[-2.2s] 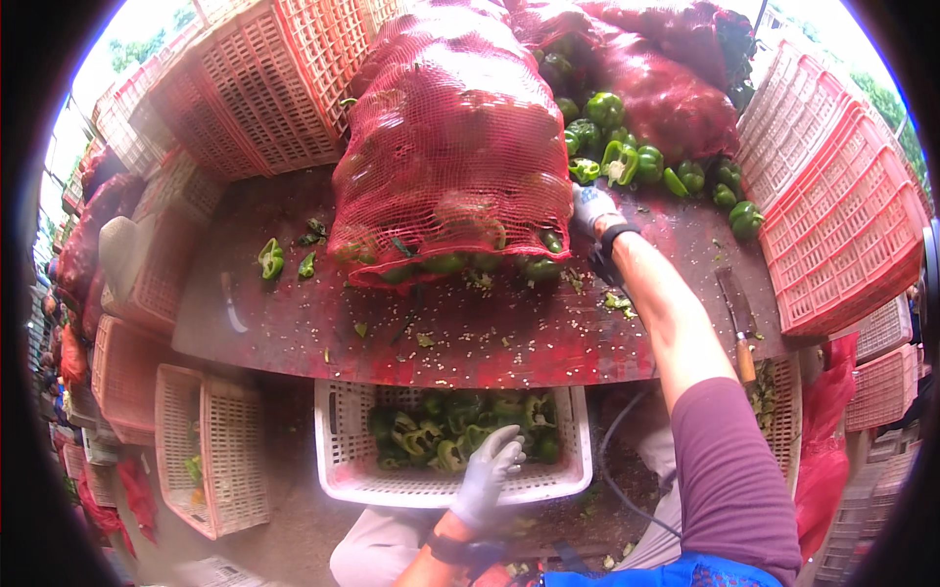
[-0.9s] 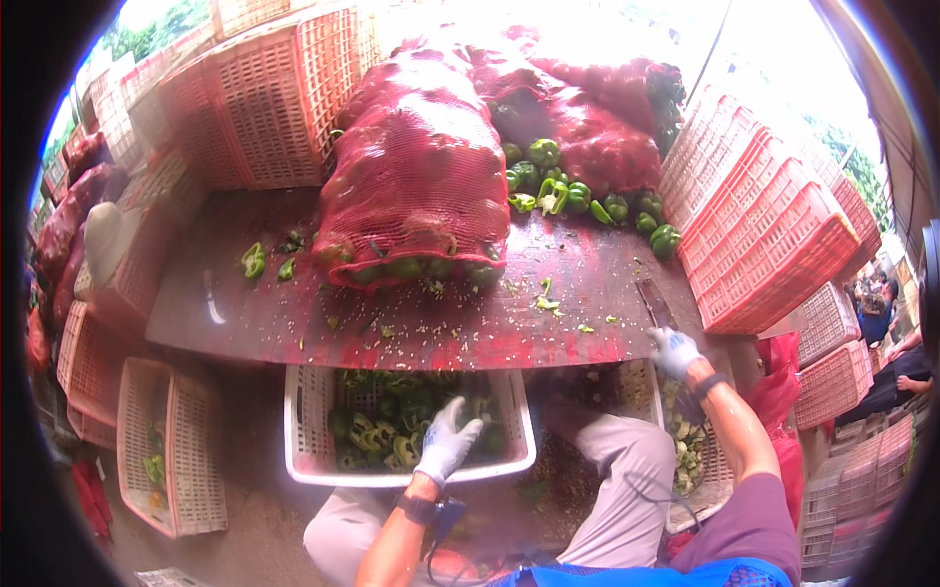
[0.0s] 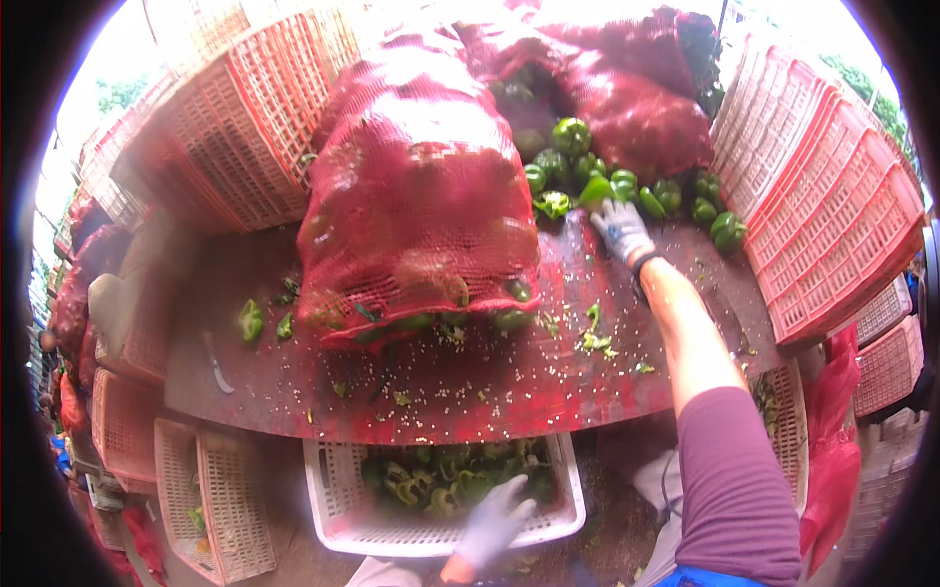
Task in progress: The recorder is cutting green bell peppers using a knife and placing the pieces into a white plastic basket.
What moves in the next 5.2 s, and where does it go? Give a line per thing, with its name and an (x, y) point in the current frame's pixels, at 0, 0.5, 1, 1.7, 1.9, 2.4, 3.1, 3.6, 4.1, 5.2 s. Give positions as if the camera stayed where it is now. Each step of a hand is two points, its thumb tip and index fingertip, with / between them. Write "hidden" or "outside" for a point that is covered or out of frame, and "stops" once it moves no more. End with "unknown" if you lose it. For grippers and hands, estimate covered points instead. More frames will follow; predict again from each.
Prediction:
cleaver with wooden handle: (728, 342) (728, 342) (728, 342) (728, 342) (728, 342) (728, 342) (728, 342) (720, 318) (729, 314) (649, 367)
green pepper half: (595, 191) (631, 201) (587, 269) (465, 501) (452, 494) (462, 485) hidden hidden hidden hidden
green bell pepper: (510, 318) (510, 318) (510, 318) (510, 318) (510, 318) (510, 318) (510, 318) (510, 318) (519, 300) (607, 360)
left hand: (528, 505)/(518, 477) (525, 514)/(513, 489) (525, 497)/(519, 473) (466, 489)/(477, 479) (449, 484)/(460, 473) (449, 478)/(445, 451) (516, 470)/(496, 445) (527, 400)/(495, 371) (540, 310)/(497, 286) (609, 363)/(588, 340)
right hand: (602, 224)/(596, 217) (596, 214)/(626, 199) (586, 285)/(589, 264) (497, 520)/(473, 507) (483, 511)/(463, 497) (509, 451)/(497, 448) (721, 375)/(729, 348) (719, 350)/(727, 339) (722, 352)/(734, 339) (661, 401)/(658, 386)

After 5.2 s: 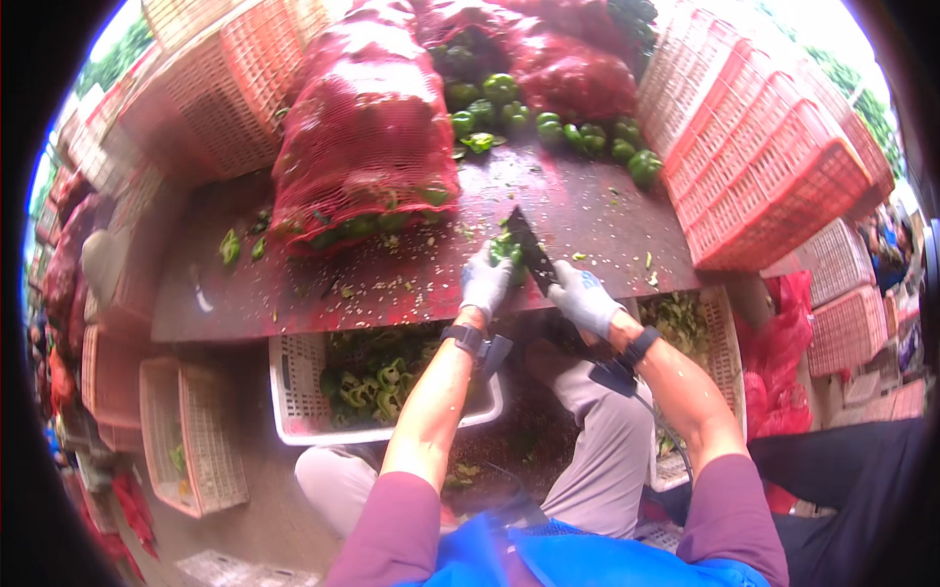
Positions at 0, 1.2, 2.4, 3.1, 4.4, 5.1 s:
cleaver with wooden handle: (532, 252) (538, 226) (508, 223) (527, 221) (520, 245) (545, 232)
green bell pepper: (507, 257) (511, 252) (555, 238) (581, 227) stops
green bell pepper: hidden hidden (483, 229) (534, 210) (514, 209) (514, 209)
green bell pepper: hidden hidden hidden hidden (487, 241) (502, 221)
green bell pepper: hidden hidden (318, 234) (318, 234) (318, 234) (375, 228)
left hand: (511, 262)/(496, 245) (447, 206)/(433, 203) (458, 243)/(431, 232) (393, 234)/(394, 223) (458, 257)/(453, 233) (404, 233)/(351, 199)
right hand: (554, 290)/(554, 280) (554, 273)/(556, 264) (526, 256)/(530, 250) (549, 262)/(555, 251) (549, 272)/(547, 269) (568, 255)/(566, 252)

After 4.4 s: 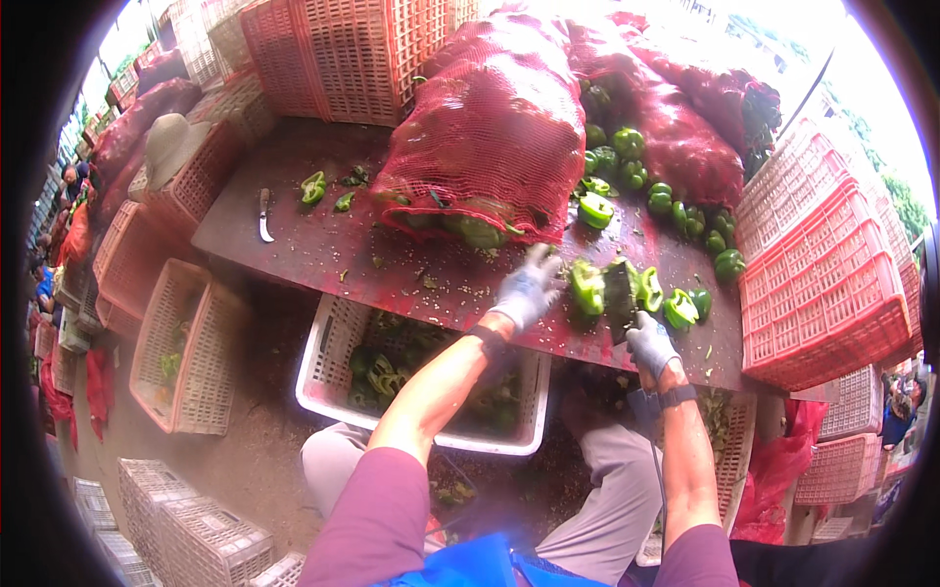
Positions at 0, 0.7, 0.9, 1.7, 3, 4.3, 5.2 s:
cleaver with wooden handle: (620, 304) (640, 299) (633, 295) (632, 294) (538, 282) (651, 281) (545, 280)
green bell pepper: (587, 288) (608, 275) (608, 275) (608, 275) (608, 275) hidden hidden
green bell pepper: (479, 230) (521, 240) (554, 256) (575, 275) (517, 283) (596, 301) (596, 301)
green bell pepper: hidden hidden (462, 225) (462, 225) (462, 225) (509, 233) (524, 286)
left hand: (554, 292)/(557, 268) (520, 252)/(481, 197) (512, 268)/(485, 229) (565, 295)/(578, 268) (523, 289)/(510, 264) (521, 245)/(507, 221) (536, 281)/(513, 264)
right hand: (629, 336)/(626, 333) (647, 326)/(644, 322) (639, 328)/(638, 326) (639, 330)/(638, 327) (552, 313)/(556, 313) (641, 322)/(648, 311) (550, 321)/(553, 315)

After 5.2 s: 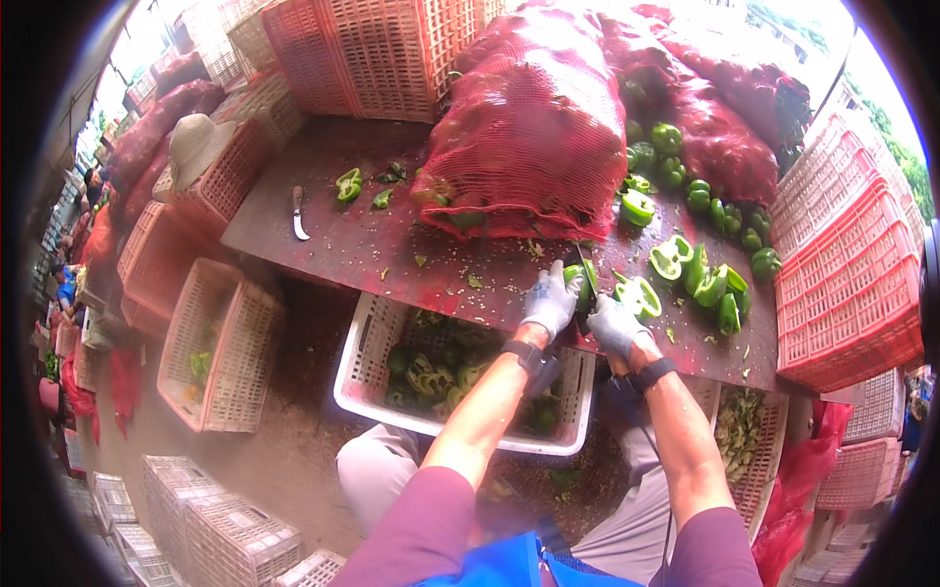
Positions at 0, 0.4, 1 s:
cleaver with wooden handle: (587, 279) (647, 276) (653, 280)
green bell pepper: (577, 286) (551, 265) (551, 265)
green bell pepper: (467, 220) (461, 214) (450, 203)
left hand: (579, 279)/(555, 262) (505, 244)/(495, 236) (465, 221)/(435, 190)
right hand: (593, 319)/(595, 314) (650, 315)/(653, 306) (655, 317)/(663, 309)

